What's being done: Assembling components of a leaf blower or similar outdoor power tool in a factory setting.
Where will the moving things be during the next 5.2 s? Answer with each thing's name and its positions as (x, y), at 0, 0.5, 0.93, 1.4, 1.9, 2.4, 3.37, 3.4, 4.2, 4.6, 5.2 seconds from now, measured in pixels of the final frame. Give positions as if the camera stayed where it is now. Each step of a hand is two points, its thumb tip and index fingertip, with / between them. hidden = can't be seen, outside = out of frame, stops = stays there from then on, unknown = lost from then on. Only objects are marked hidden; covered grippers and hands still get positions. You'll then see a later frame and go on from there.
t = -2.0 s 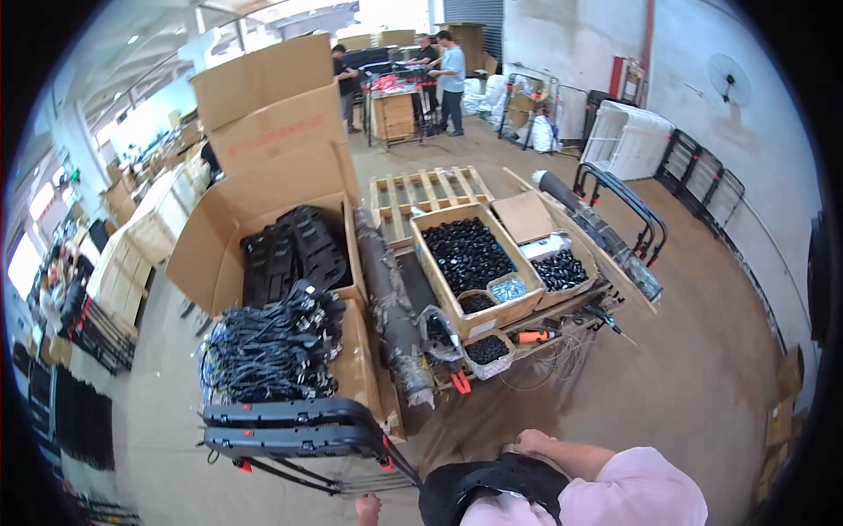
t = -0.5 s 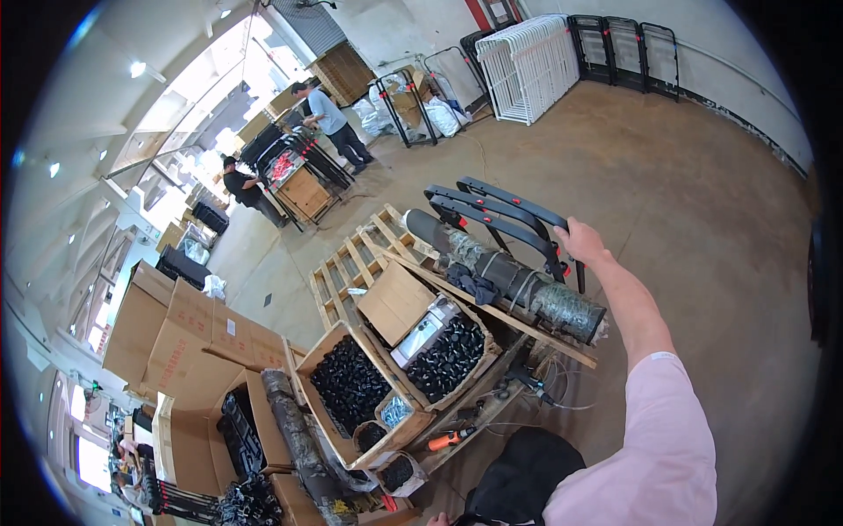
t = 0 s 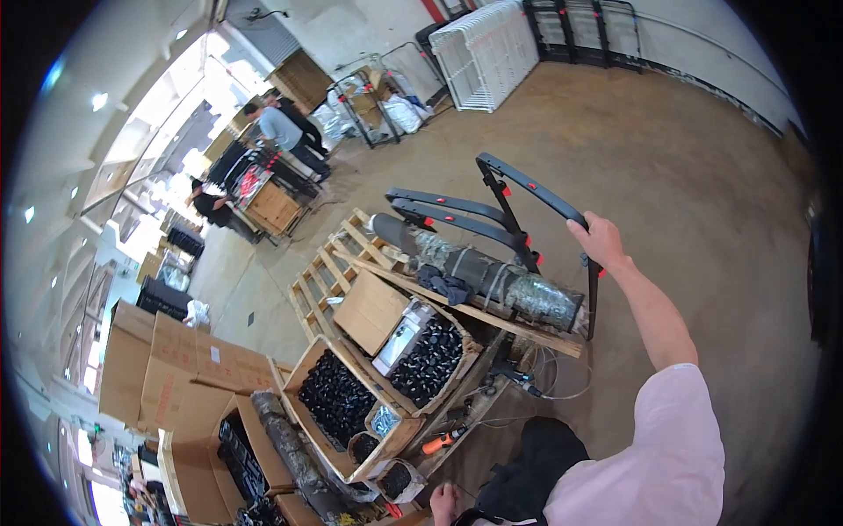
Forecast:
black tubular handle frame with red clips: (529, 197) (617, 292) (630, 308) (630, 338) (424, 305) (338, 405) (393, 392) (394, 393) (416, 372) stops
pneumatic drill with air hose: (518, 377) (518, 377) (518, 377) (518, 377) (518, 377) (518, 377) (518, 377) (518, 377) (498, 370) (552, 386) (554, 299)
left hand: (448, 485)/(453, 487) (586, 349)/(592, 344) (649, 362)/(647, 366) (607, 425)/(595, 426) (366, 469)/(371, 472) (328, 517)/(337, 518) (330, 516)/(322, 518) (330, 517)/(322, 519) (417, 428)/(420, 422) (481, 359)/(487, 354) (549, 271)/(551, 281)
right hand: (568, 226)/(585, 234) (617, 393)/(619, 404) (598, 425)/(580, 438) (584, 416)/(572, 422) (627, 332)/(613, 340) (496, 354)/(495, 360) (493, 412)/(490, 414) (493, 416)/(490, 418) (508, 378)/(514, 368) (555, 402)/(566, 397) (548, 312)/(559, 313)

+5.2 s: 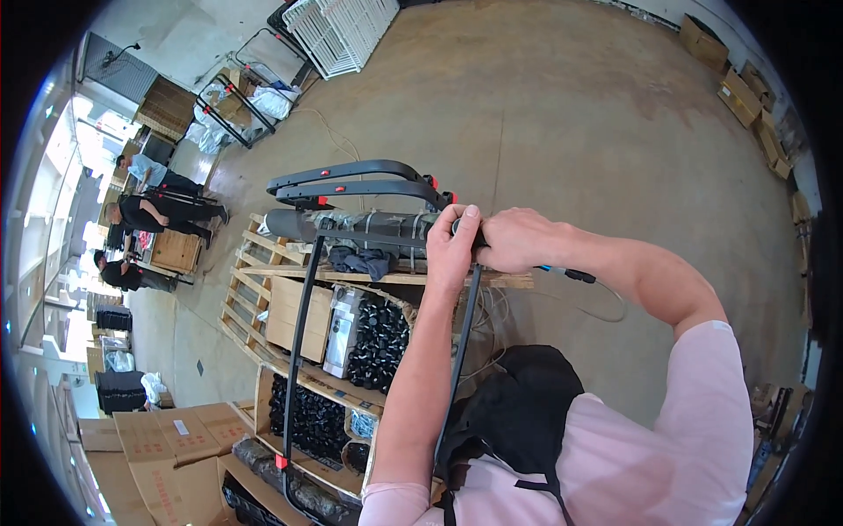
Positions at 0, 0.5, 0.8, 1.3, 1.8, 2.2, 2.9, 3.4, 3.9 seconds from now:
pneumatic drill with air hose: (490, 239) (489, 238) (487, 242) (488, 247) (489, 248) (379, 224) (281, 217) (284, 221) (291, 222)
left hand: (473, 209)/(479, 219) (470, 210)/(477, 218) (469, 220)/(476, 226) (471, 223)/(478, 228) (475, 215)/(484, 224) (375, 206)/(379, 205) (268, 204)/(278, 207) stops
right hand: (487, 255)/(499, 251) (487, 251)/(502, 254) (490, 260)/(501, 260) (495, 265)/(499, 260) (492, 265)/(499, 258) (392, 253)/(407, 246) (290, 223)/(303, 225) (293, 225)/(307, 225) (305, 230)/(313, 229)

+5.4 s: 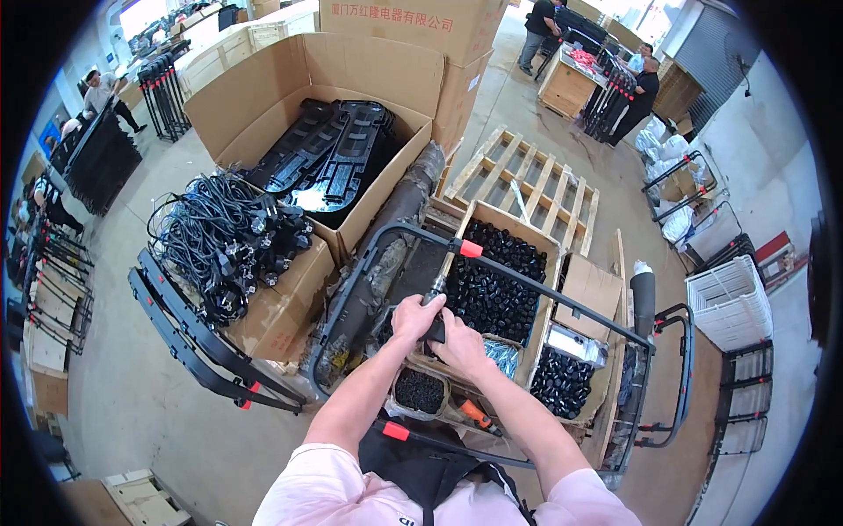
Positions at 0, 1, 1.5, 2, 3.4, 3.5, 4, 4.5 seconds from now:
pneumatic drill with air hose: (433, 316) (435, 304) (438, 302) (439, 303) (444, 291) (442, 290) stops
left hand: (445, 298)/(427, 312) (444, 290)/(429, 304) (447, 289)/(430, 301) (449, 288)/(431, 300) (453, 285)/(433, 288) (452, 283)/(432, 288) (451, 287)/(429, 289) (449, 292)/(423, 290)
right hand: (435, 345)/(449, 311) (436, 334)/(453, 300) (436, 332)/(455, 296) (436, 335)/(456, 296) (440, 326)/(456, 292) (441, 326)/(450, 299) (438, 330)/(446, 306) (435, 334)/(444, 310)

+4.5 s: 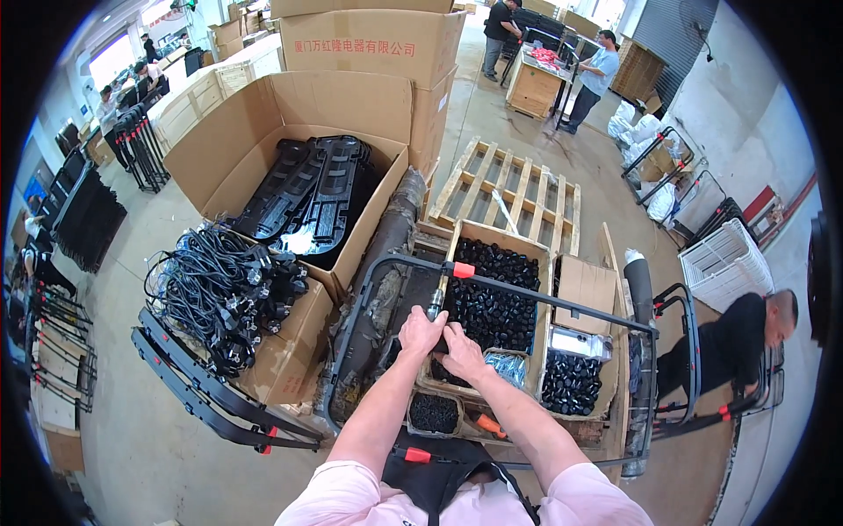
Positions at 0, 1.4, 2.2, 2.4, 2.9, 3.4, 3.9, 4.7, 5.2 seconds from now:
pneumatic drill with air hose: (436, 320) (452, 322) (453, 313) (452, 313) (453, 314) (452, 319) (451, 333) (400, 499) (389, 483)
left hand: (445, 314)/(419, 316) (460, 319)/(437, 319) (463, 312)/(440, 311) (463, 311)/(440, 310) (463, 315)/(440, 312) (462, 318)/(439, 316) (460, 330)/(437, 331) (412, 500)/(399, 500) (396, 481)/(389, 484)
right hand: (438, 357)/(442, 332) (453, 360)/(466, 326) (457, 353)/(469, 320) (456, 352)/(466, 321) (455, 356)/(460, 332) (454, 360)/(459, 335) (453, 373)/(460, 346) outside/(418, 504) (398, 515)/(403, 490)

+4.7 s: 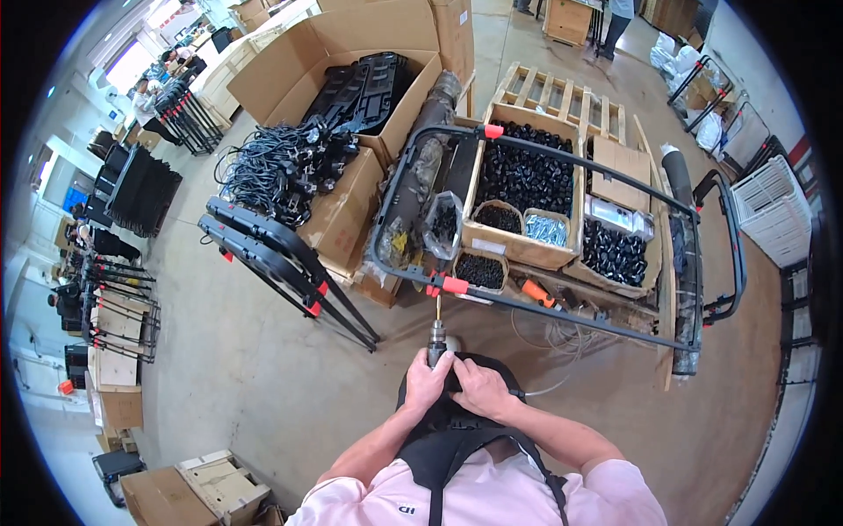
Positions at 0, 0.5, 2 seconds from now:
pneumatic drill with air hose: (439, 354) (431, 342) (432, 329)
left hand: (450, 353)/(439, 357) (438, 338)/(431, 347) (441, 327)/(428, 330)
right hand: (455, 394)/(457, 360) (437, 381)/(444, 350) (435, 368)/(446, 339)

